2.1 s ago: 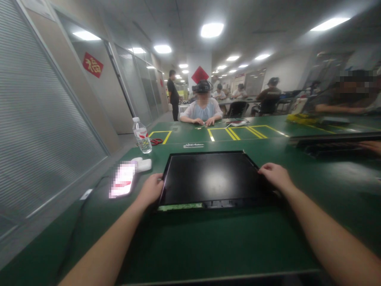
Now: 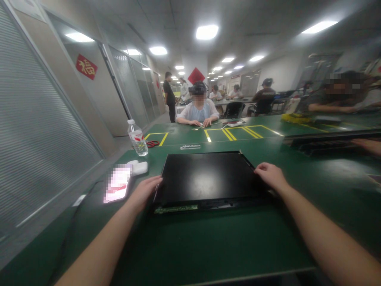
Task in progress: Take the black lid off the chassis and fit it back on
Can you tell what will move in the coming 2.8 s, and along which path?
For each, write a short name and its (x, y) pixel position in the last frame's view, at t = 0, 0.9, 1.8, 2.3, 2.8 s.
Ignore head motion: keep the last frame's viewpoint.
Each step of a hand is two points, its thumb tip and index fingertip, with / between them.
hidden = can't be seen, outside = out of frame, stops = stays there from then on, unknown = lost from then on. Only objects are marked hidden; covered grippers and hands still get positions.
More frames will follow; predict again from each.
flat black lid panel: (208, 176) (208, 175) (206, 167) (212, 165) (244, 151)
left hand: (165, 180)/(165, 177) (167, 183)/(166, 174) (163, 176)/(161, 164) (156, 172)/(159, 167) (163, 182)/(162, 177)
right hand: (256, 171)/(256, 173) (257, 171)/(256, 173) (255, 164)/(253, 165) (265, 159)/(257, 166) (278, 155)/(280, 156)

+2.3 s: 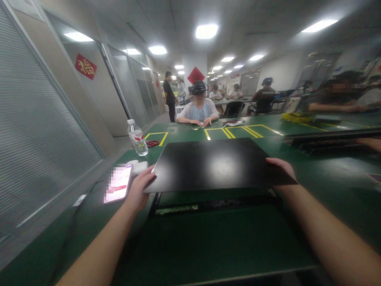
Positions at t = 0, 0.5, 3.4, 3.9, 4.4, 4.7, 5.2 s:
flat black lid panel: (213, 164) (244, 151) (278, 153) (262, 147) (234, 153) (218, 159) (215, 162)
left hand: (156, 172)/(159, 166) (164, 181)/(162, 177) (157, 190)/(164, 181) (160, 189)/(165, 182) (161, 179)/(162, 174) (155, 175)/(162, 171) (150, 173)/(154, 166)
right hand: (265, 159)/(257, 165) (278, 155)/(280, 155) (286, 164)/(293, 163) (283, 159)/(288, 158) (273, 158)/(274, 153) (268, 161)/(264, 155) (265, 162)/(254, 157)

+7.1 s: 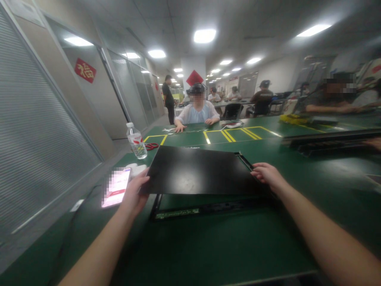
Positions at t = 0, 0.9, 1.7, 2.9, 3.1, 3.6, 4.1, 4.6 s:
flat black lid panel: (199, 171) (203, 173) (207, 177) (207, 178) (207, 178) (208, 178) (210, 180) (210, 181)
left hand: (151, 178)/(155, 167) (157, 184)/(158, 173) (163, 189)/(163, 179) (165, 184)/(165, 177) (167, 185)/(166, 178) (166, 184)/(164, 178) (166, 189)/(166, 185) (166, 189)/(166, 186)
right hand: (254, 171)/(253, 167) (254, 170)/(255, 165) (260, 171)/(260, 169) (256, 172)/(256, 173) stops

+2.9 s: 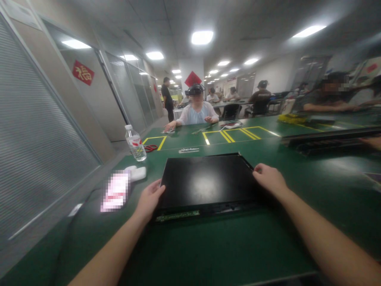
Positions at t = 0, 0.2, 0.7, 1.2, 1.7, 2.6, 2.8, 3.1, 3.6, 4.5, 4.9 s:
left hand: (165, 187)/(164, 179) (166, 187)/(165, 180) (165, 186)/(163, 180) (165, 191)/(165, 187) (165, 192)/(165, 188) (160, 194)/(160, 185) (160, 194)/(162, 189) (160, 195)/(164, 189) (162, 192)/(160, 183) (157, 214)/(164, 204) (159, 215)/(160, 211)

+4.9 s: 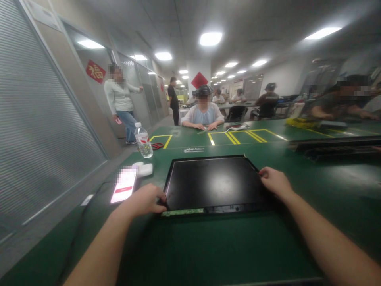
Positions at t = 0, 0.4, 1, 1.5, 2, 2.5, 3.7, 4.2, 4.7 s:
left hand: (165, 210)/(166, 207) (166, 210)/(166, 208) (161, 210)/(164, 209) (161, 209)/(162, 210) (160, 209)/(161, 210) (162, 207)/(165, 208) (164, 182)/(164, 187) (167, 178)/(166, 179) (174, 176)/(169, 173)

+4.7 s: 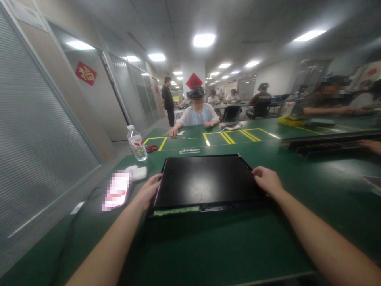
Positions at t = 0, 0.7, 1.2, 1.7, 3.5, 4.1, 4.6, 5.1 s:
flat black lid panel: (207, 180) (206, 180) (206, 179) (207, 176) hidden (279, 158) (275, 161) (274, 157)
left hand: (168, 178)/(164, 175) (162, 181)/(164, 183) (172, 181)/(167, 183) (171, 178)/(165, 178) (161, 190)/(161, 187) stops

